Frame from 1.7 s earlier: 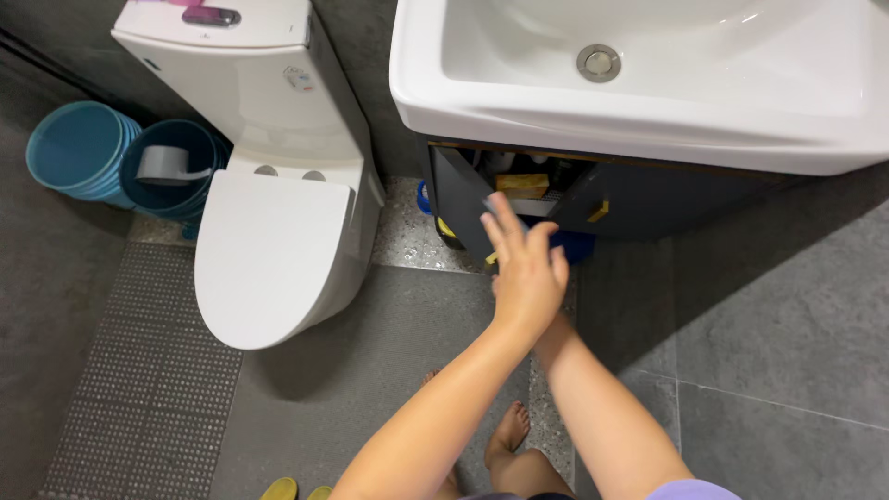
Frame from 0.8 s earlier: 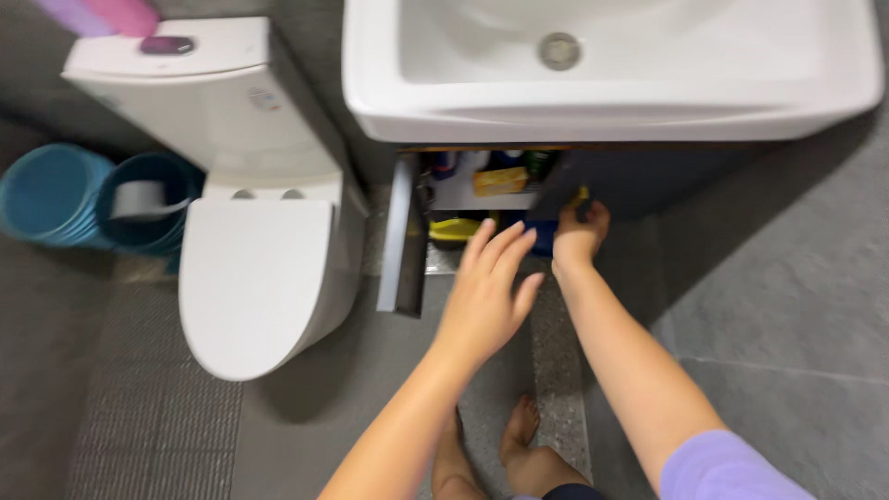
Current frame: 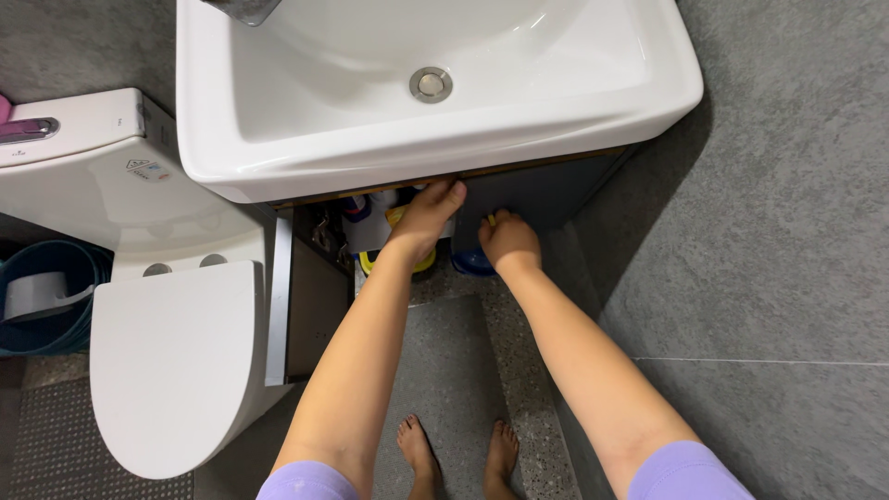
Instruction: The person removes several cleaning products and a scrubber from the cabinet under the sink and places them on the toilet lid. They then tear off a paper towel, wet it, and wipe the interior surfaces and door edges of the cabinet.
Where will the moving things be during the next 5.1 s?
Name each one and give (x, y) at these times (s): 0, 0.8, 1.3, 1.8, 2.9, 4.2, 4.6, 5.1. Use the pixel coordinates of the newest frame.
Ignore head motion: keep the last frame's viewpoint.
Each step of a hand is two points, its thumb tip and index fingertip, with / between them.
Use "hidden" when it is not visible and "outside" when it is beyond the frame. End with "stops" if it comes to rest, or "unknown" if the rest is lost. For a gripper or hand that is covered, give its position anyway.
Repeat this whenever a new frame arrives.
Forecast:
gray cabinet door with gold handle: (528, 201) (574, 227) (606, 244) (609, 239) (618, 241) stops
yellow-orange soap box: (396, 215) (396, 215) (396, 215) (396, 215) (410, 217) (456, 261) (468, 277) (441, 324)
purple soap box: hidden (486, 191) (486, 191) (486, 191) (471, 192) (494, 260) (494, 291) (442, 348)
left hand: (460, 183)/(462, 179) (559, 294)/(529, 281) (682, 304)/(637, 303) (695, 295)/(657, 289) (403, 236)/(386, 209) (428, 249)/(437, 250) (436, 265)/(450, 262) (418, 312)/(427, 308)
right hand: (484, 221)/(497, 225) (541, 293)/(544, 288) (642, 305)/(610, 298) (651, 296)/(618, 277) (469, 208)/(504, 199) (501, 283)/(511, 254) (511, 288)/(503, 266) (460, 312)/(454, 303)

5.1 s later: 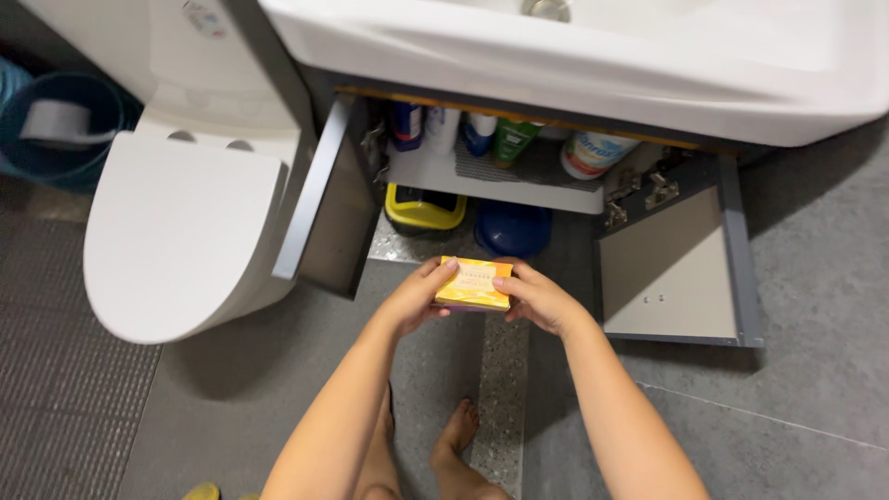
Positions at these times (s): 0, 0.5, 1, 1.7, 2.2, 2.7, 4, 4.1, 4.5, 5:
yellow-orange soap box: (474, 283) (255, 340) (125, 279) (103, 263) (81, 265) stops
purple soap box: (472, 307) (261, 365) (126, 296) hidden hidden (106, 267) stops
green and white tube: (513, 140) (513, 140) (513, 140) (513, 140) (513, 140) (513, 140) (477, 202) (465, 209) (416, 222) (416, 223)
small blue and white shampoo bottle: (479, 132) (479, 132) (479, 132) (479, 132) (479, 132) (479, 132) (479, 132) (480, 139) (481, 167) (482, 204)
left hand: (453, 263)/(459, 263) (252, 334)/(271, 328) (132, 287)/(148, 288) (114, 273)/(128, 279) (117, 272)/(116, 270) (332, 321)/(337, 321) (470, 178)/(461, 165) (462, 191)/(458, 183) (412, 206)/(409, 204) (411, 207)/(409, 206)
right hand: (496, 279)/(489, 269) (307, 306)/(302, 308) (169, 264)/(191, 259) (133, 253)/(153, 247) (216, 267)/(228, 265) (384, 323)/(386, 322) (500, 156)/(501, 154) (496, 156)/(491, 158) (454, 140)/(475, 130) (501, 177)/(493, 176)

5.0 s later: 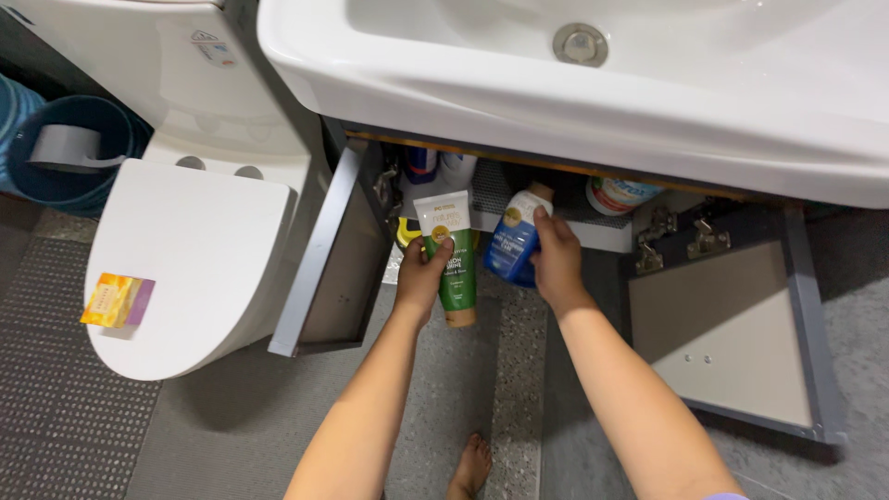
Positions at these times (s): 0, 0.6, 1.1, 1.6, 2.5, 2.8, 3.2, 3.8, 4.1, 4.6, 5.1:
green and white tube: (451, 257) (454, 304) (307, 399) (133, 311) (93, 254) (87, 254) (71, 246) stops
small blue and white shampoo bottle: (518, 236) (504, 304) (375, 403) (195, 299) (125, 263) (118, 266) (118, 259) stops
white Tuff bottle with blue cap: (457, 169) (457, 169) (457, 169) (457, 169) (457, 169) (457, 169) (457, 169) (457, 169) (457, 169) (457, 169) (459, 202)
left hand: (449, 242)/(444, 240) (452, 293)/(449, 285) (306, 387)/(305, 376) (129, 307)/(131, 299) (108, 257)/(99, 252) (107, 259)/(95, 252) (91, 279)/(52, 276) (357, 357)/(360, 359) (440, 348)/(446, 346) (442, 224)/(445, 214) (416, 233)/(420, 222)
right hand: (541, 211)/(531, 209) (520, 275)/(502, 275) (371, 372)/(370, 373) (206, 300)/(226, 272) (149, 274)/(157, 250) (145, 279)/(149, 253) (169, 276)/(182, 257) (372, 364)/(379, 367) (463, 328)/(463, 324) (452, 182)/(472, 164) (425, 158)/(442, 149)

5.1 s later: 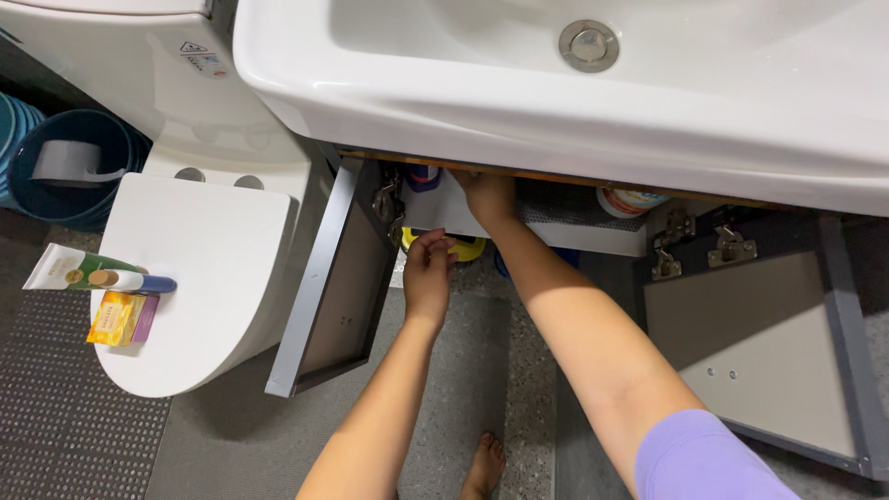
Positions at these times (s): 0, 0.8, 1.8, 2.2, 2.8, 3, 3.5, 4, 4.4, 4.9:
white Tuff bottle with blue cap: (465, 212) (488, 272) (344, 448) (209, 355) (101, 242) (105, 241) (120, 236) stops
left hand: (440, 245)/(443, 233) (459, 247)/(458, 237) (368, 465)/(360, 412) (250, 363)/(218, 330) (101, 283)/(94, 264) (112, 284)/(95, 260) (113, 287)/(90, 261) (169, 307)/(163, 291) (352, 354)/(354, 345) (453, 286)/(451, 273)
right hand: (446, 166)/(463, 155) (505, 269)/(491, 261) (392, 454)/(368, 414) (264, 364)/(257, 324) (145, 253)/(158, 216) (147, 250)/(161, 216) (157, 250)/(176, 214) (243, 282)/(261, 252) (389, 370)/(401, 351) (475, 294)/(477, 286)

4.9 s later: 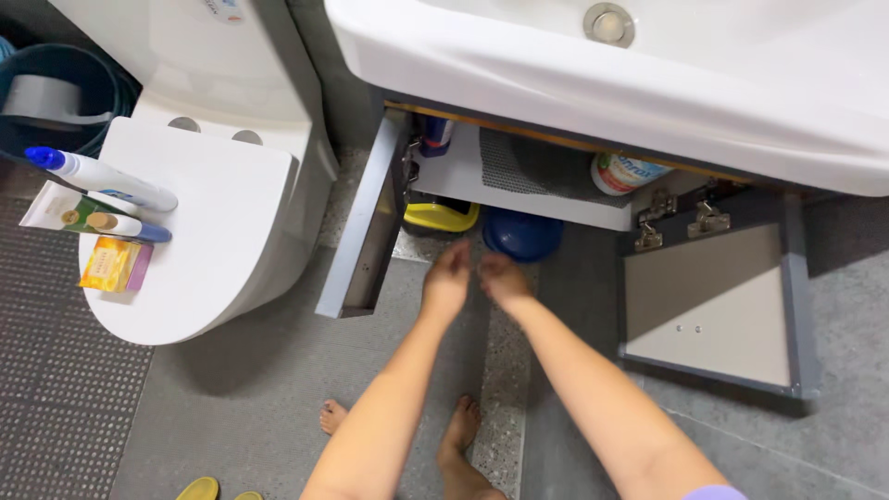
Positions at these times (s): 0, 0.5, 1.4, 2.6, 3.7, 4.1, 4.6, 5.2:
dark blue Domex bottle: (436, 135) (451, 133) (481, 173) (511, 261) (159, 217) (155, 195) (146, 177) (142, 183)
left hand: (465, 256)/(463, 244) (449, 210)/(445, 193) (455, 207)/(439, 191) (499, 279)/(479, 245) (147, 239)/(89, 205) (130, 197)/(97, 165) (139, 183)/(101, 174) (181, 207)/(140, 189)
right hand: (479, 268)/(480, 262) (440, 139)/(467, 114) (482, 185)/(500, 157) (527, 274)/(514, 261) (199, 237)/(207, 203) (193, 211)/(207, 180) (195, 204)/(209, 158) (233, 233)/(262, 200)

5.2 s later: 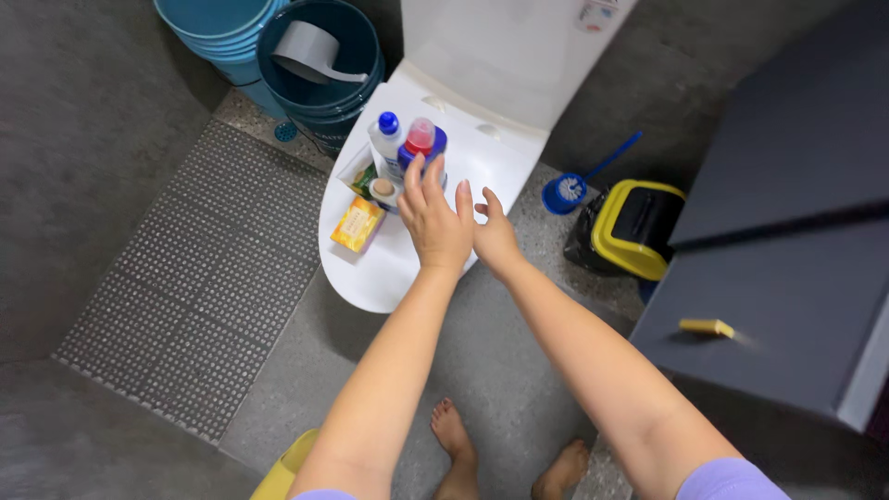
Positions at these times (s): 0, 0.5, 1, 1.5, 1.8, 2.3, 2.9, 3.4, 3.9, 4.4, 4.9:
white Zonrox bottle with red cap: outside outside outside outside outside outside (845, 361) (763, 406) (552, 399) (417, 265) (386, 213)
left hand: (466, 189)/(438, 161) (583, 377)/(562, 369) outside/(870, 309) outside outside outside (883, 350)/(837, 319) (762, 415)/(730, 353) (554, 413)/(539, 349) (424, 268)/(403, 243) (391, 208)/(375, 188)
right hand: (461, 218)/(488, 191) (573, 378)/(568, 372) outside outside outside outside outside/(860, 355) (752, 434)/(790, 377) (548, 434)/(568, 355) (415, 299)/(436, 234) (388, 245)/(412, 195)

